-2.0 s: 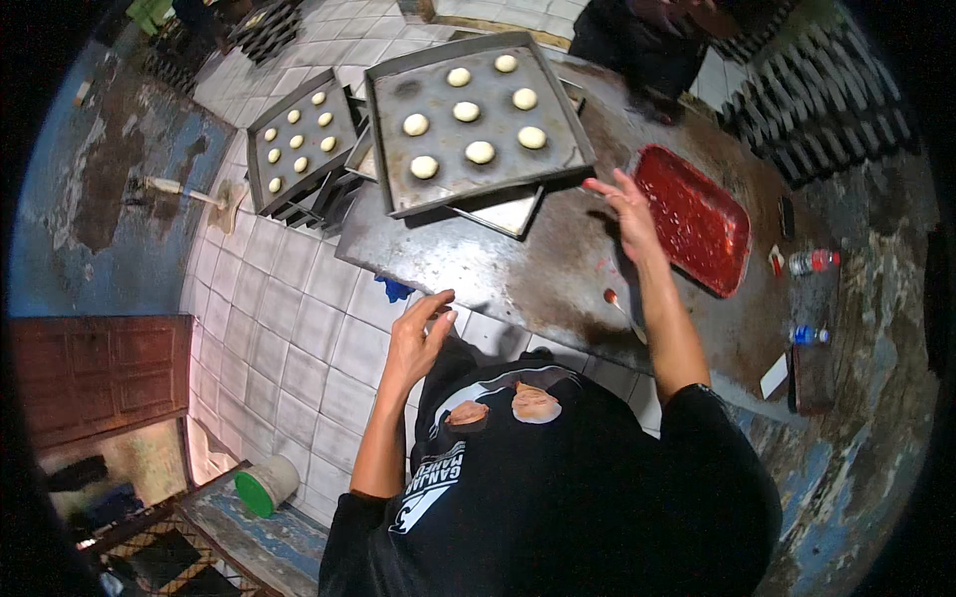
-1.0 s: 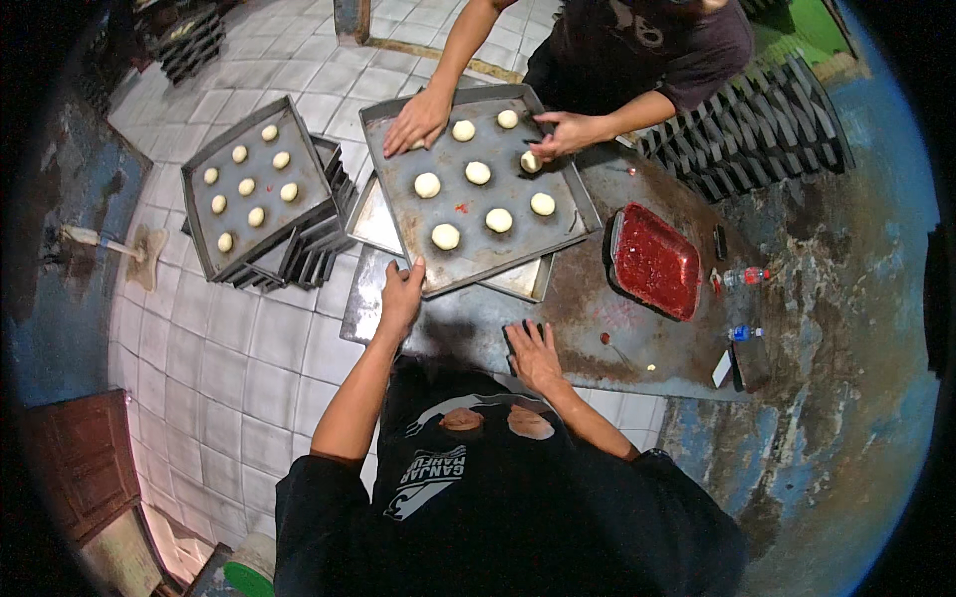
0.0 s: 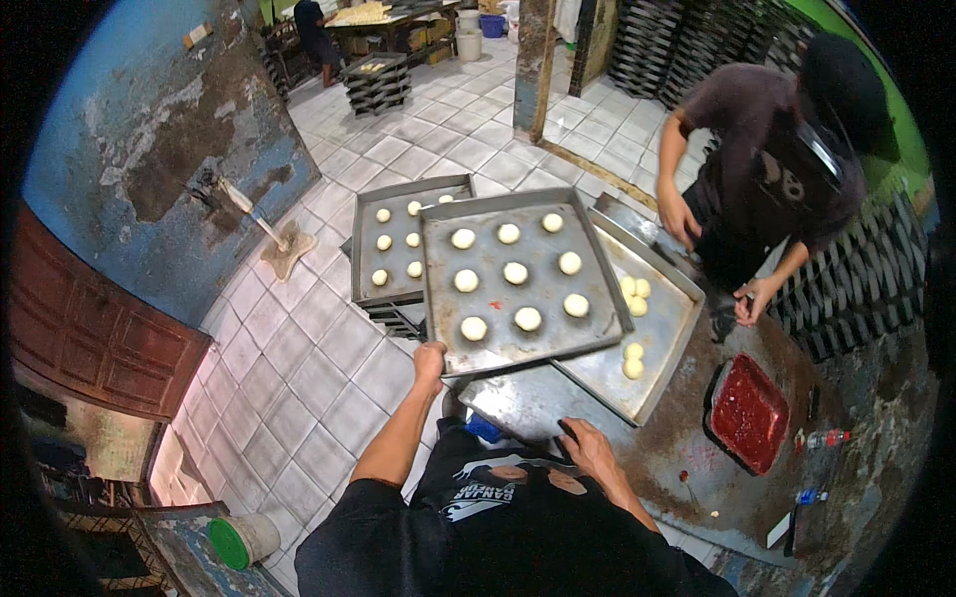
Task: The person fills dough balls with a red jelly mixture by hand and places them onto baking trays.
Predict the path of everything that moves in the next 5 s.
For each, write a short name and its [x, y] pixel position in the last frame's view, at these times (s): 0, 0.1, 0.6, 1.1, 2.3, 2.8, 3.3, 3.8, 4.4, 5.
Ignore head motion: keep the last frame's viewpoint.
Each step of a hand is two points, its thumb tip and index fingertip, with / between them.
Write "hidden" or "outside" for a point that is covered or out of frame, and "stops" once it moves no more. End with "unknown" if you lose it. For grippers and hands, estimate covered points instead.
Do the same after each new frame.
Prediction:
dark baking tray with nine buns: [517, 278] [474, 261] [412, 242] [414, 234] stops
metal spoon: [689, 488] [689, 488] [689, 488] [689, 488] [689, 488] [687, 485] [685, 482] [723, 445] [733, 404] [738, 404]
dough ball: [633, 369] [633, 369] [633, 369] [633, 369] [639, 472] [640, 484] [620, 497] [650, 455] [682, 394] [659, 389]
left hand: [442, 347]/[446, 349] [414, 336]/[417, 338] [416, 318]/[416, 327] [387, 322]/[381, 327] [650, 453]/[638, 466] [649, 464]/[649, 460] [637, 526]/[648, 495] [671, 474]/[677, 448] [703, 405]/[702, 389] [672, 401]/[680, 389]
right hand: [563, 437]/[566, 419] [544, 424]/[546, 407] [502, 411]/[510, 399] [605, 375]/[600, 378] [628, 479]/[635, 470] [665, 497]/[678, 488] [692, 493]/[694, 487] [719, 456]/[715, 452] [727, 425]/[719, 421] [728, 413]/[725, 409]

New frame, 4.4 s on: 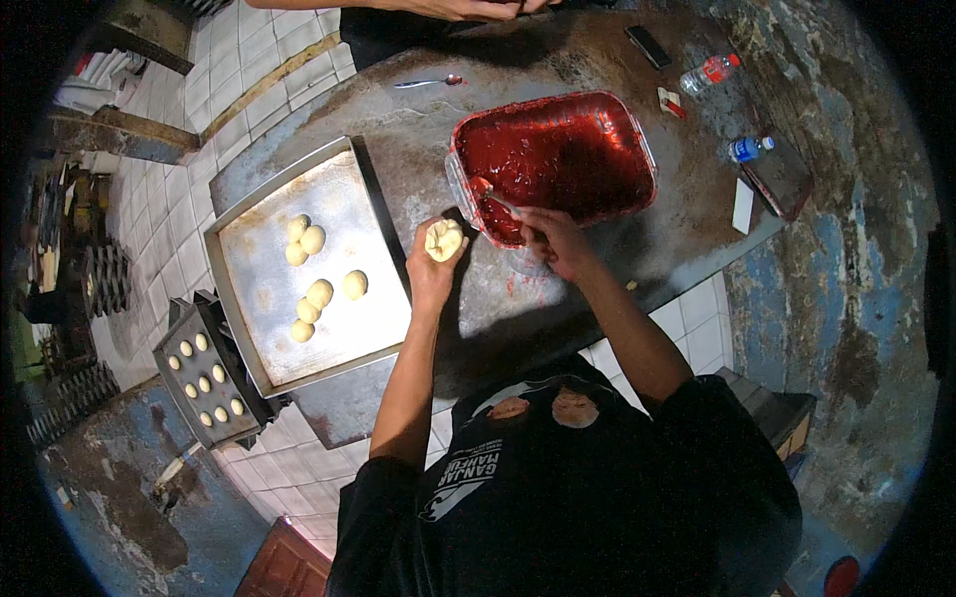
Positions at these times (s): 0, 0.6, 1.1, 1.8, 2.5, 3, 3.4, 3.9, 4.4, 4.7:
metal spoon: [499, 200] [505, 193] [489, 196] [561, 319] [561, 319] hidden hidden hidden hidden hidden
dough ball: [444, 239] [424, 254] [446, 219] [512, 277] [578, 348] [577, 377] [585, 376] [603, 390] [618, 400] [591, 422]
left hand: [466, 240]/[446, 225] [437, 263]/[430, 245] [460, 226]/[445, 206] [542, 300]/[523, 264] [615, 355]/[616, 346] [608, 381]/[608, 354] [620, 401]/[617, 355] [603, 402]/[626, 351] [610, 402]/[627, 370] [582, 426]/[611, 380]
right hand: [523, 220]/[511, 222] [513, 202]/[508, 195] [514, 214]/[506, 211] [535, 264]/[541, 226] [620, 355]/[629, 323] [601, 391]/[607, 366] [615, 389]/[618, 341] [624, 424]/[647, 404] [608, 436]/[619, 432] [596, 457]/[599, 439]

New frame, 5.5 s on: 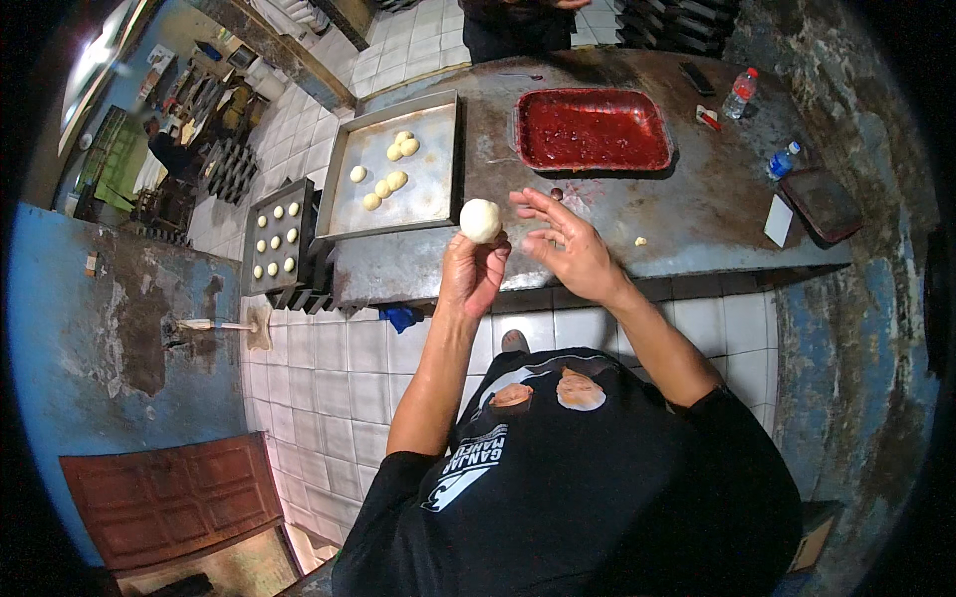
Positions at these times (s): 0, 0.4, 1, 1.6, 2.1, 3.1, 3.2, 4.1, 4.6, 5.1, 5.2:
metal spoon: hidden hidden hidden hidden hidden hidden hidden [560, 250] [572, 238] [568, 228] [565, 228]
dough ball: [480, 219] [520, 217] [476, 230] [428, 190] stops
dough ball: [396, 179] [396, 179] [396, 179] [396, 179] [396, 179] [478, 228] [506, 240] [483, 221] [488, 176] [497, 169] [505, 164]
left hand: [481, 223]/[488, 212] [502, 220]/[520, 211] [455, 226]/[464, 227] [347, 275]/[354, 273] [338, 267]/[344, 265] [453, 211]/[469, 227] [478, 213]/[496, 231] [501, 229]/[496, 206] [500, 180]/[496, 163] [508, 170]/[502, 155] [517, 164]/[507, 148]
right hand: [523, 246]/[524, 189] [516, 249]/[544, 168] [458, 256]/[462, 202] [423, 202]/[428, 179] [418, 158]/[432, 156] [470, 234]/[477, 228] [495, 240]/[499, 236] [559, 235]/[565, 232] [556, 191]/[560, 193] [544, 167]/[546, 174] [536, 166]/[538, 168]

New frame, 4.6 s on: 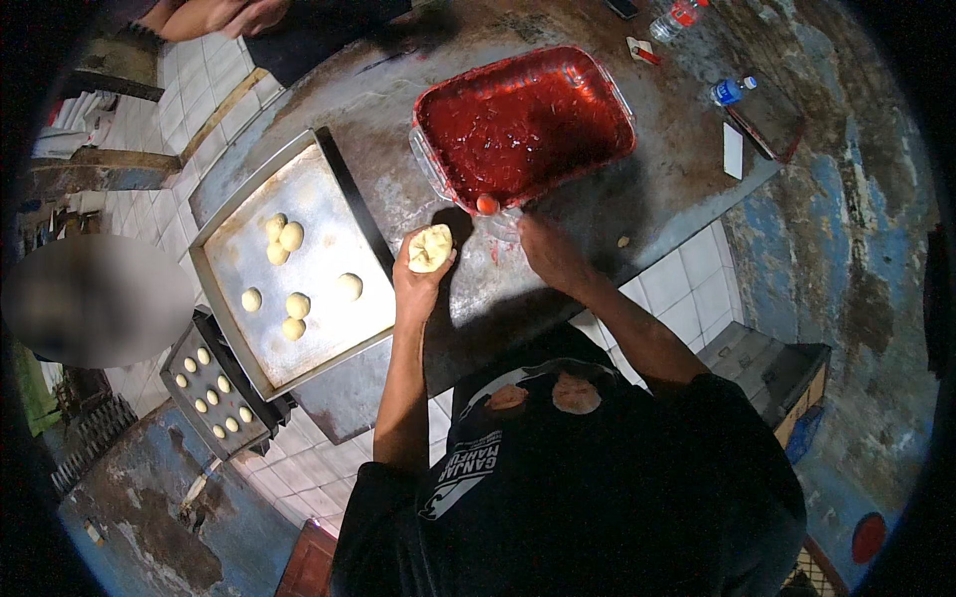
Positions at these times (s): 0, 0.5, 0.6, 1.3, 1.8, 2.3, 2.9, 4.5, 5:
dough ball: [430, 248] [430, 226] [440, 217] [527, 276] [565, 336] [534, 400] [492, 439] [365, 312] [344, 272]
left hand: [455, 253]/[434, 229] [452, 227]/[432, 208] [461, 217]/[436, 198] [548, 288]/[525, 256] [593, 330]/[567, 312] [564, 408]/[550, 379] [511, 448]/[496, 407] [338, 365]/[323, 352] [318, 399]/[310, 389]
right hand: [523, 231]/[524, 228] [499, 207]/[497, 209] [497, 219]/[496, 216] [539, 270]/[531, 234] [594, 350]/[588, 325] [562, 392]/[572, 351] [512, 450]/[494, 412] [345, 294]/[344, 303] [324, 237]/[318, 207]

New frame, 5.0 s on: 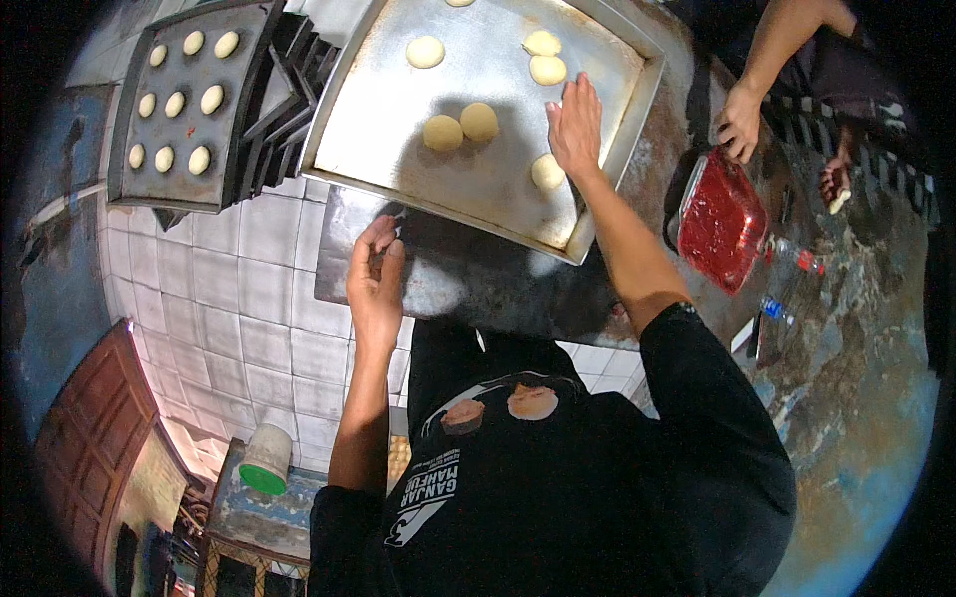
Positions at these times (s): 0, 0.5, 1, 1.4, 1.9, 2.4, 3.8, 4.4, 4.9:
metal spoon: [583, 199] [583, 199] [583, 199] [583, 199] [555, 232] [551, 265] [657, 232] [665, 293] [665, 293]
dough ball: [578, 165] [576, 117] stops
dough ball: [480, 122] [481, 125] [629, 360] [643, 408] [642, 368] [681, 291] [699, 243] [695, 350] [702, 411]
left hand: [399, 243]/[387, 218] [420, 237]/[411, 212] [607, 311]/[608, 324] [615, 359]/[605, 334] [624, 370]/[629, 327] [661, 302]/[660, 257] [680, 247]/[681, 218] [667, 338]/[682, 309] [704, 386]/[704, 368]
right hand: [547, 103]/[568, 79] [481, 114]/[491, 102] [603, 341]/[609, 318] [632, 381]/[640, 363] [630, 302]/[634, 289] [619, 304]/[624, 296] [683, 280]/[686, 266] [683, 340]/[706, 317] [689, 386]/[710, 370]

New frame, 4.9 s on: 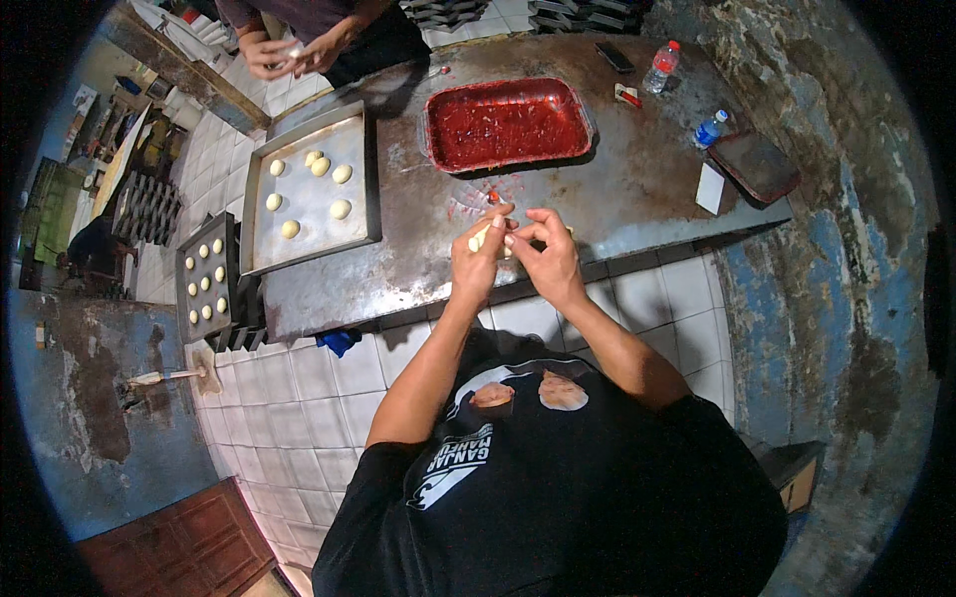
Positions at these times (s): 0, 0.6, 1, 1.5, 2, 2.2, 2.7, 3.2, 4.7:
dough ball: [484, 237] [465, 275] [474, 265] [535, 240] [414, 272] [349, 256] [257, 256] hidden [270, 237]
dough ball: [290, 228] [290, 228] [290, 228] [290, 228] [290, 228] [290, 228] [290, 228] [290, 228] [440, 306]
left hand: [506, 223]/[513, 215] [480, 257]/[478, 231] [476, 247]/[475, 212] [484, 238]/[497, 210] [400, 242]/[439, 223] [363, 248]/[402, 234] [285, 263]/[282, 255] [267, 355]/[259, 355] [460, 301]/[461, 291]
right hand: [513, 244]/[528, 211] [493, 246]/[512, 185] [498, 230]/[496, 198] [507, 228]/[515, 213] [400, 277]/[412, 262] [365, 249]/[367, 239] [292, 241]/[290, 255] [276, 249]/[273, 229] [445, 290]/[442, 282]

